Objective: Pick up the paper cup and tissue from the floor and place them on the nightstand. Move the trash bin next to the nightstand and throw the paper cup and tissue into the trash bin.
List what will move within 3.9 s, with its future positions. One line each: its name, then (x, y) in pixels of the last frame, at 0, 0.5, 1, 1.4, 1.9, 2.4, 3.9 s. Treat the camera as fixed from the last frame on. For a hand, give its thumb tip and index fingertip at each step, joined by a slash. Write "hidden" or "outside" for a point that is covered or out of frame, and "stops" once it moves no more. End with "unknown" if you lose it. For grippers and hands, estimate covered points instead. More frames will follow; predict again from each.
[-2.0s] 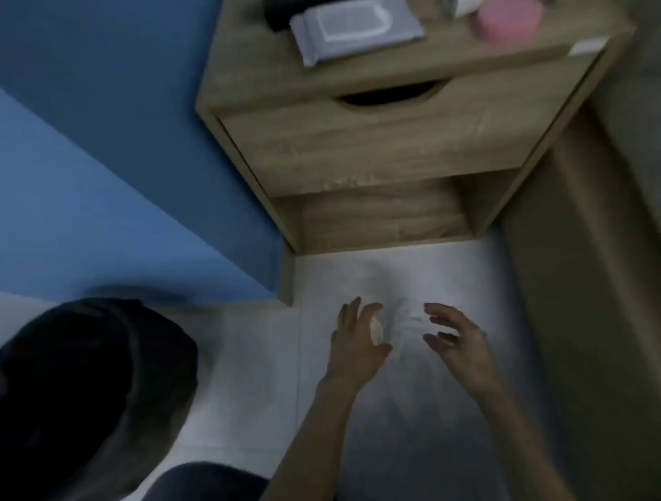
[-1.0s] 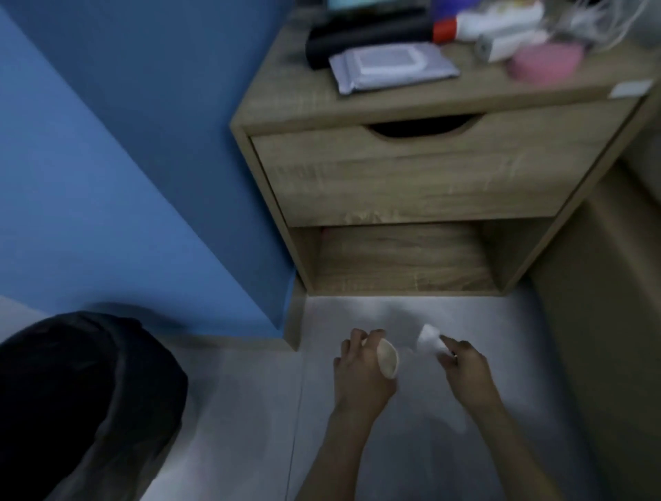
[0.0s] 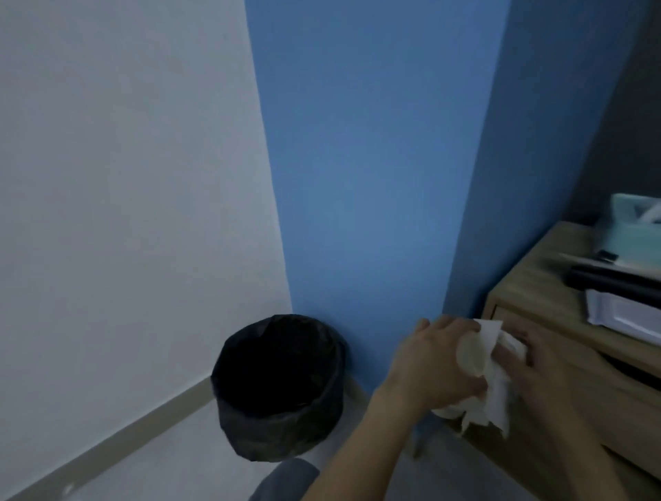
paper cup: (468, 362) (559, 266) (553, 270) (559, 276) (577, 259) (552, 271) (552, 271)
white tissue sheet: (498, 377) (658, 287) (606, 286) (602, 282) (656, 295) outside outside
left hand: (493, 375)/(480, 321) (598, 269)/(575, 230) (592, 271)/(572, 235) (605, 275)/(579, 239) (603, 246)/(605, 237) outside (315, 383)/(299, 368)
right hand: (494, 345)/(494, 333) outside (651, 252)/(645, 246) (633, 265)/(651, 248) outside outside (359, 346)/(336, 333)

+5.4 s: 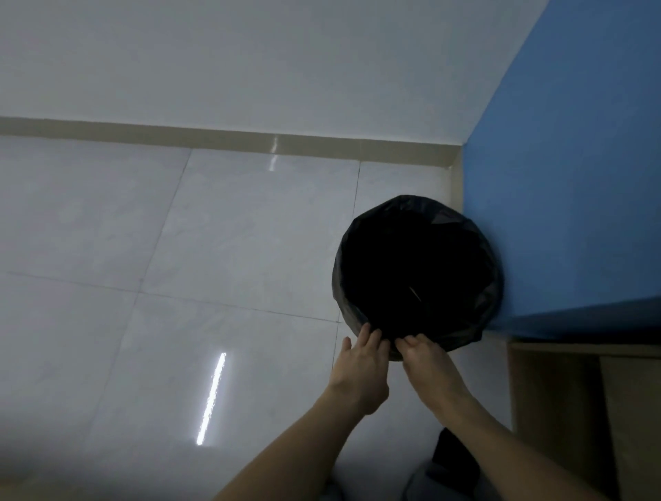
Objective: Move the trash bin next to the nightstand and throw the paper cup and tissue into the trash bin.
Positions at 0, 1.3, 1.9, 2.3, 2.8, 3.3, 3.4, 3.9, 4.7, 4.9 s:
trash bin with black liner: (416, 277) (375, 500) (408, 477) stops
left hand: (377, 368)/(388, 330) outside outside outside outside outside outside outside outside outside
right hand: (407, 388)/(398, 366) outside outside outside outside outside outside outside outside outside

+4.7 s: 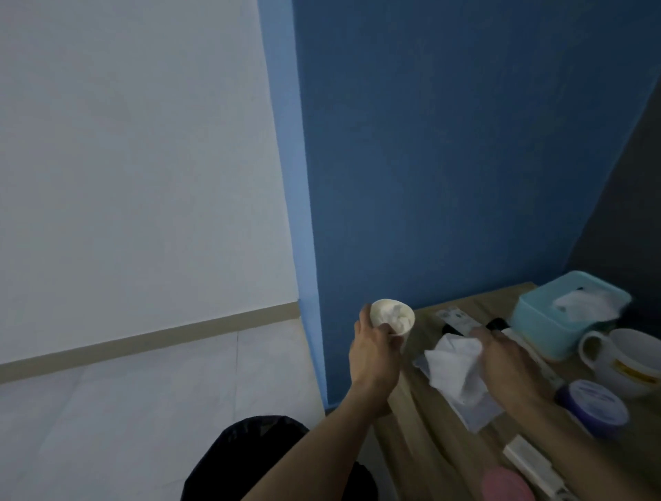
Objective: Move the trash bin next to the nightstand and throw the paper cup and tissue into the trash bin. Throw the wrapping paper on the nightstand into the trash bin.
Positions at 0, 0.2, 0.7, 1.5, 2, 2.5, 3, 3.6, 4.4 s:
paper cup: (391, 323) (355, 331) (232, 433) hidden hidden hidden hidden outside outside
white tissue sheet: (456, 369) (424, 371) (291, 428) outside stops
long plastic wrapper: (460, 321) (460, 321) (460, 321) (460, 321) (460, 321) (496, 346) (505, 339) (447, 326) outside
left hand: (396, 332)/(388, 328) (350, 346)/(345, 341) (212, 456)/(206, 455) (233, 500)/(239, 495) (317, 416)/(321, 404) (483, 415)/(481, 377) (478, 421)/(479, 391) (375, 417)/(380, 384) outside
right hand: (475, 352)/(471, 346) (422, 352)/(419, 358) (285, 427)/(280, 440) (275, 497)/(263, 466) (357, 416)/(339, 394) (530, 394)/(529, 367) (523, 389)/(525, 377) (479, 387)/(471, 387) outside

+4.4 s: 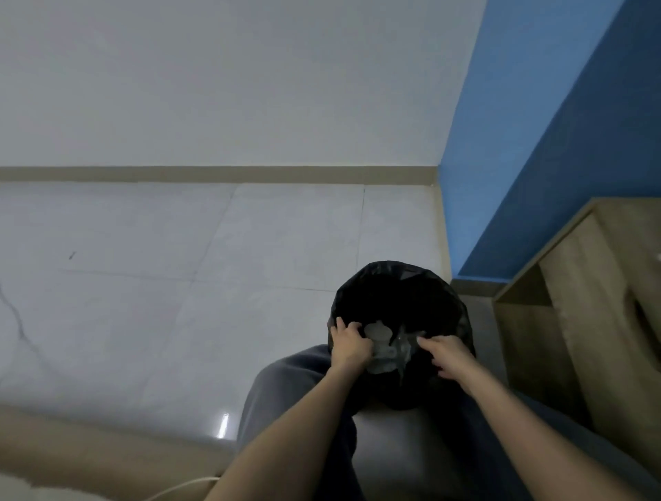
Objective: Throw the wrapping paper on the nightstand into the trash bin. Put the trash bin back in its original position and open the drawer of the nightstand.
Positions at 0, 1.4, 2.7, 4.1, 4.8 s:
trash bin with black liner: (401, 331) (401, 331) (401, 331) (399, 197) (395, 199)
long plastic wrapper: (408, 348) (442, 349) (442, 349) (442, 349) hidden
left hand: (363, 341)/(360, 324) outside (593, 334)/(607, 287) (384, 223)/(388, 219) (528, 302)/(523, 289)
right hand: (419, 337)/(425, 342) outside outside (433, 215)/(414, 222) (588, 282)/(590, 265)

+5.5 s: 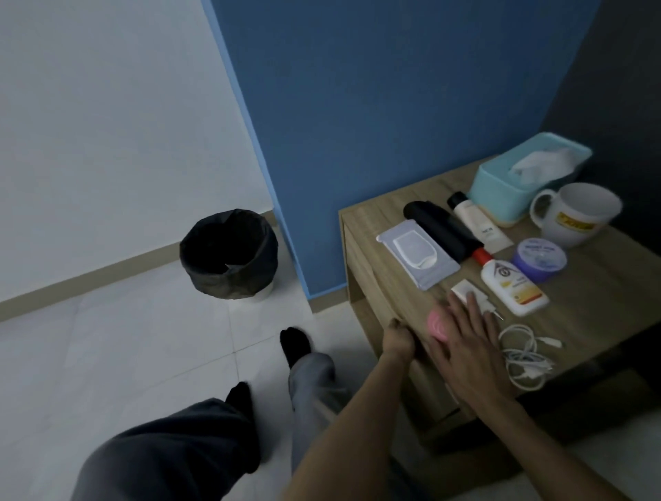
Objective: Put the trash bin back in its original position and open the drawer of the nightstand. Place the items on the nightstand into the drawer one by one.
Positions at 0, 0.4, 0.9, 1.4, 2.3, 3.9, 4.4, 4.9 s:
wooden nightstand drawer: (393, 325) (392, 328) (388, 327) (370, 328) (346, 313) stops
round pink container: (439, 323) (439, 323) (439, 323) (439, 323) (453, 323) hidden hidden hidden
white bottle with red cap: (512, 286) (512, 286) (512, 286) (512, 286) (502, 279) (383, 360) (376, 377) (399, 387)
left hand: (408, 332)/(416, 330) (402, 319)/(411, 323) (408, 318)/(401, 319) (353, 332)/(339, 315) (471, 331)/(457, 309) (360, 363)/(334, 344) unknown
right hand: (429, 334)/(443, 303) (432, 333)/(445, 299) (431, 333)/(446, 298) (430, 337)/(444, 298) (502, 309)/(525, 283) (374, 383)/(391, 363) (367, 373)/(369, 371) (370, 336)/(374, 316)

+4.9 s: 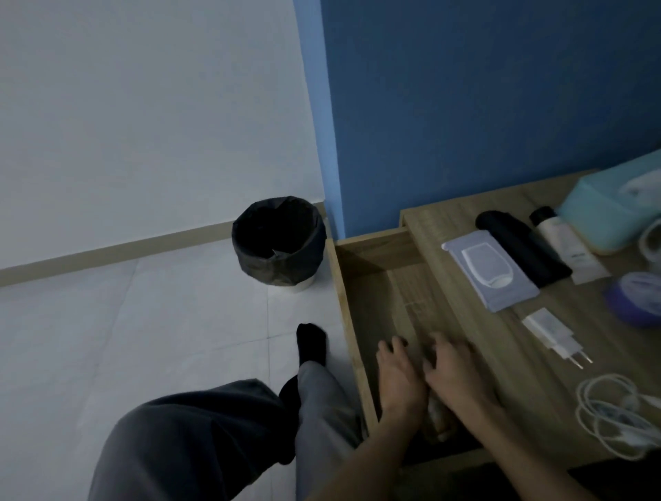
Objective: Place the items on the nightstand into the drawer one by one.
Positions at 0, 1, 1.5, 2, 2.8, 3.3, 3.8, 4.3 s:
pack of wet wipes: (490, 270) (475, 288) (425, 313) (390, 331) (391, 325) stops
white charger plug: (554, 334) (510, 321) (422, 336) (433, 340) (447, 354) stops
long black pouch: (523, 248) (523, 248) (523, 248) (523, 248) (523, 248) (524, 240) (497, 253) (436, 270)
small purple jar: (636, 299) (636, 299) (636, 299) (636, 299) (636, 299) (630, 299) (569, 317) (494, 304)
left hand: (417, 350)/(410, 327) (466, 296)/(445, 286) unknown
right hand: (426, 350)/(431, 328) (494, 328)/(514, 310) (409, 341)/(418, 326) (426, 346)/(435, 351) (475, 289)/(468, 269) (621, 302)/outside (546, 326)/(589, 300) (472, 324)/(499, 285)

